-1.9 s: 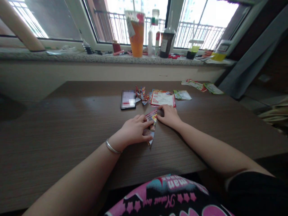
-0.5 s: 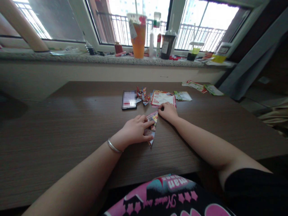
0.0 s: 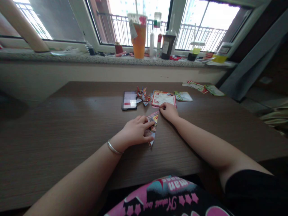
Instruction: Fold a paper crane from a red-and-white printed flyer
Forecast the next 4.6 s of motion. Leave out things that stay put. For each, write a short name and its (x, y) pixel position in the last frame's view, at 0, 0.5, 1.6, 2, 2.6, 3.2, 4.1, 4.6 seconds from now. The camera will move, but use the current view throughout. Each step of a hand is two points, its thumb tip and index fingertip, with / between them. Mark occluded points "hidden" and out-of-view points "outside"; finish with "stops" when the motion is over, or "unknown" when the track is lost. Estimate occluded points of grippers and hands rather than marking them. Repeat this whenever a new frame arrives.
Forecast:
red-and-white printed flyer sheet: (153, 125) (152, 125) (152, 117) (152, 118) (151, 119) stops
left hand: (154, 139)/(155, 124) (154, 135)/(155, 122) (153, 133)/(157, 125) (150, 133)/(152, 126) (139, 128)/(142, 130) (135, 128)/(137, 130) (130, 130)/(133, 132) (126, 131)/(128, 133)
right hand: (161, 108)/(160, 109) (160, 124)/(154, 120) (159, 128)/(156, 126) (159, 127)/(157, 126) stops

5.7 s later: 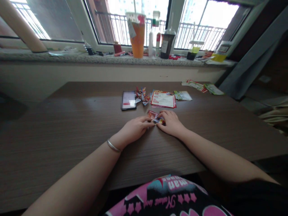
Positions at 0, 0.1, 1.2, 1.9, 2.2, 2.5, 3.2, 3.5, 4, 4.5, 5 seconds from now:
red-and-white printed flyer sheet: (154, 118) (154, 118) (155, 119) (156, 119) (155, 120) (153, 119) (153, 118) (153, 118) (153, 118) (151, 120) (150, 124)
left hand: (147, 127)/(155, 125) (147, 127)/(156, 125) (147, 129)/(154, 129) (146, 130)/(153, 130) (147, 128)/(149, 129) (148, 125)/(147, 115) (147, 125)/(146, 110) (146, 122)/(145, 107) (145, 117)/(148, 113) (145, 118)/(147, 110) (146, 130)/(148, 113)
right hand: (158, 123)/(159, 117) (158, 123)/(159, 117) (171, 117)/(170, 117) (173, 117)/(170, 117) (168, 118)/(164, 118) (161, 123)/(160, 117) (162, 124)/(158, 114) (164, 121)/(159, 115) (164, 120)/(161, 120) (161, 128)/(159, 130) (161, 133)/(158, 134)

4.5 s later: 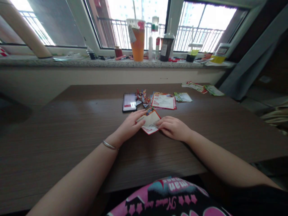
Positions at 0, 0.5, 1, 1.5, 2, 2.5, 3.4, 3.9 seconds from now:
red-and-white printed flyer sheet: (151, 122) (150, 126) (151, 128) (152, 128) (153, 127) (153, 129) (150, 128) (150, 128)
left hand: (145, 120)/(148, 112) (146, 132)/(148, 115) (149, 135)/(153, 124) (149, 134)/(152, 130) (149, 133)/(152, 130) (152, 137)/(152, 133) (148, 131)/(149, 131) (147, 131)/(151, 126)
right hand: (161, 130)/(159, 131) (161, 135)/(158, 136) (160, 133)/(157, 134) (163, 125)/(157, 124) (165, 121)/(160, 119) (164, 122)/(159, 121) (161, 136)/(155, 126) (160, 132)/(158, 132)

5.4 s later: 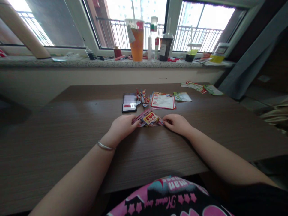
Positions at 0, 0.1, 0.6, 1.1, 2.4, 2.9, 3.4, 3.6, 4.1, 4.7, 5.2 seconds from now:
left hand: (140, 121)/(136, 123) (140, 120)/(136, 120) (140, 121)/(139, 116) (146, 122)/(143, 112) (139, 124)/(138, 115) (139, 119)/(141, 117) (141, 122)/(147, 122) (141, 128)/(150, 126) (145, 134)/(149, 133) (151, 135)/(150, 134) (146, 126)/(145, 131)
right hand: (164, 123)/(162, 123) (164, 122)/(162, 120) (161, 122)/(159, 121) (156, 127)/(148, 124) (167, 122)/(167, 123) (165, 121)/(161, 118) (163, 123)/(161, 123) (163, 126)/(161, 127) (161, 130)/(159, 130) (161, 128)/(159, 129) (160, 128)/(157, 126)

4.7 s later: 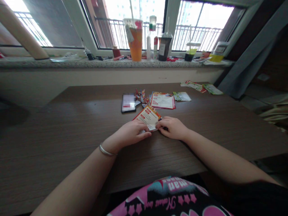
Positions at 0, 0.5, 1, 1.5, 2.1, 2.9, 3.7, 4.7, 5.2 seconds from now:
left hand: (151, 136)/(150, 135) (146, 127)/(144, 131) (144, 128)/(140, 133) (143, 128)/(139, 130) (142, 128)/(138, 131) (145, 128)/(147, 128) (144, 129)/(146, 128) (147, 130)/(149, 127) (149, 131)/(152, 125)

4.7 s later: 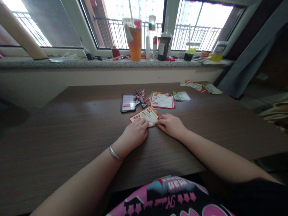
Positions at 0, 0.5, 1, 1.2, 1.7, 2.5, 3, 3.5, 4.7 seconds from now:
left hand: (147, 129)/(149, 127) (149, 130)/(151, 125) (152, 132)/(154, 125) (152, 132)/(154, 125) (152, 132)/(154, 125) (151, 132)/(154, 125) (151, 132)/(154, 125) (151, 133)/(154, 125) (155, 136)/(157, 125)
right hand: (157, 125)/(157, 125) (159, 124)/(159, 125) (160, 125)/(159, 126) (160, 125)/(160, 126) (163, 125)/(163, 126) (166, 125)/(166, 126) (167, 125)/(167, 127) (171, 123)/(170, 124) (160, 127)/(159, 128)

